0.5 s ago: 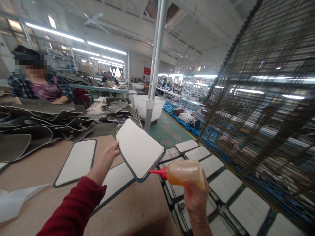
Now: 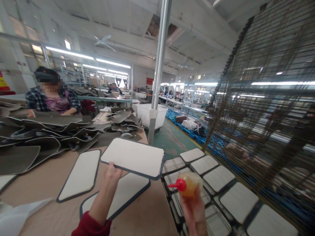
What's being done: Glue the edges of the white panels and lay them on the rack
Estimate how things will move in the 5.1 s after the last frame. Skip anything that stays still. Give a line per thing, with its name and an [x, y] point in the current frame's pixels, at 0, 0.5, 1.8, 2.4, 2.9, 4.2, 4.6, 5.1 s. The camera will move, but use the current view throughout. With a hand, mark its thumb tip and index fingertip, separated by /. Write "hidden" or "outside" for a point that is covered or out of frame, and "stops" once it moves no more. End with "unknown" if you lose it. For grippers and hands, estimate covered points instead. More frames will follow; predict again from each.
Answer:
white panel with dark border: hidden hidden [129, 180] [120, 177] [121, 189] [122, 189] [122, 187] [117, 185]
glue squeeze bottle with red nozzle: [188, 184] [151, 189] [147, 187] [180, 172] [202, 155] [204, 163] [205, 167] [204, 173]
right hand: [197, 183]/[190, 177] [158, 183]/[153, 180] [153, 183]/[149, 182] [187, 171]/[182, 166] [209, 156]/[207, 140] [212, 166]/[209, 147] [213, 170]/[208, 151] [213, 176]/[206, 154]

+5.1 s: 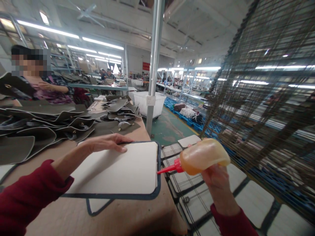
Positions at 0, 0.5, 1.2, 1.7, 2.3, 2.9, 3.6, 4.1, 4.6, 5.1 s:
white panel with dark border: [116, 170] [117, 172] [114, 171] [112, 170] [121, 172] [124, 174] [127, 174] [129, 175] stops
glue squeeze bottle with red nozzle: [202, 157] [200, 151] [198, 159] [199, 159] [198, 154] [197, 152] [192, 154] [188, 155] [185, 156] [183, 160]
left hand: [126, 151]/[137, 144] [128, 152]/[139, 145] [125, 151]/[135, 144] [122, 149]/[133, 142] [125, 149]/[133, 142] [130, 150]/[135, 144] [132, 150]/[136, 144] [134, 147]/[136, 143] [135, 144]/[138, 142] [136, 143]/[137, 143]
right hand: [211, 160]/[205, 139] [208, 154]/[205, 135] [207, 163]/[201, 141] [207, 164]/[205, 145] [203, 156]/[208, 146] [201, 154]/[207, 145] [196, 156]/[201, 144] [193, 158]/[197, 145] [190, 160]/[194, 146] [188, 163]/[190, 148]

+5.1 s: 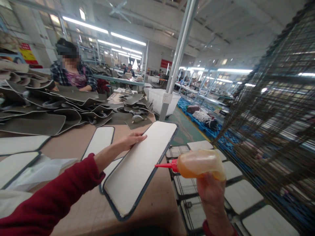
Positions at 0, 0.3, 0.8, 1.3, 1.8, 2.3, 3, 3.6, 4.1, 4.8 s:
white panel with dark border: [141, 166] [141, 165] [142, 160] [142, 157] [141, 150] [133, 160] [128, 166] [135, 158] [132, 160] [132, 163]
glue squeeze bottle with red nozzle: [198, 164] [196, 166] [193, 169] [191, 173] [182, 181] [242, 152] [224, 141] [229, 148] [218, 141] [201, 153]
left hand: [150, 137]/[151, 137] [150, 137]/[150, 137] [150, 136]/[150, 136] [149, 134]/[149, 134] [148, 130]/[145, 132] [143, 141]/[145, 134] [139, 145]/[144, 138] [138, 143]/[141, 136] [134, 143]/[135, 137] [137, 143]/[138, 136]
right hand: [204, 168]/[207, 153] [202, 171]/[205, 154] [201, 174]/[201, 156] [198, 178]/[200, 159] [192, 185]/[194, 164] [261, 156]/[251, 142] [238, 145]/[228, 125] [239, 151]/[244, 138] [225, 146]/[230, 132] [214, 155]/[213, 140]

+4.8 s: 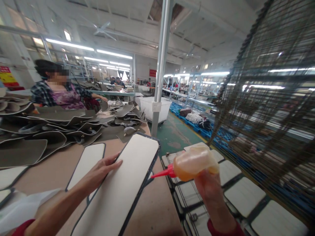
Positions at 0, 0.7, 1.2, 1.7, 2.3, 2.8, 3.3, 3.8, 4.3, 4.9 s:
white panel with dark border: [122, 186] [127, 182] [125, 186] [122, 189] [127, 178] [131, 183] [130, 178] [131, 182] [135, 198] [99, 208]
glue squeeze bottle with red nozzle: [193, 163] [197, 147] [192, 153] [179, 173] [179, 158] [173, 153] [161, 177] [162, 182] [175, 196] [163, 186]
left hand: [126, 162]/[128, 152] [130, 160]/[130, 152] [128, 159]/[130, 151] [126, 158]/[128, 150] [126, 152]/[126, 148] [128, 161]/[132, 151] [127, 161]/[132, 145] [128, 163]/[134, 146] [134, 176]/[140, 151] [98, 179]/[113, 152]
right hand: [205, 165]/[203, 147] [200, 148]/[205, 140] [197, 155]/[202, 142] [185, 179]/[185, 158] [183, 159]/[186, 148] [177, 154]/[181, 145] [167, 175]/[170, 158] [170, 175]/[172, 161] [184, 191]/[184, 167] [166, 193]/[174, 168]

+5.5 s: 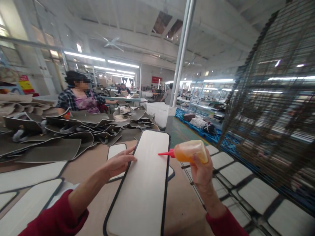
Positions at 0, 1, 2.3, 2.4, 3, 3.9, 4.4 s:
white panel with dark border: [143, 182] [143, 182] [157, 194] [159, 194] [154, 183] [142, 190] [143, 192]
glue squeeze bottle with red nozzle: [189, 152] [177, 155] [199, 165] [200, 165] [222, 173] [211, 143] [213, 150]
left hand: [138, 161]/[142, 146] [141, 162]/[143, 146] [151, 184]/[160, 162] [151, 184]/[159, 162] [145, 176]/[154, 157] [130, 181]/[147, 166] [130, 179]/[147, 166]
right hand: [193, 158]/[198, 148] [178, 158]/[184, 148] [204, 168]/[213, 160] [204, 167]/[213, 160] [229, 175]/[231, 165] [221, 148]/[217, 129] [226, 155]/[214, 131]

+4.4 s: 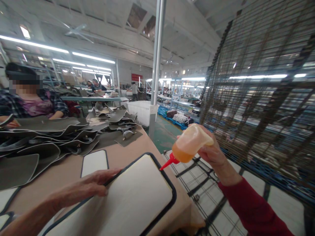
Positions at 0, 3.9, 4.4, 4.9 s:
white panel with dark border: [124, 202] [169, 151] stops
left hand: [107, 192]/[128, 171] [170, 149]/[170, 149] [185, 147]/[185, 144] [165, 165]/[160, 158]

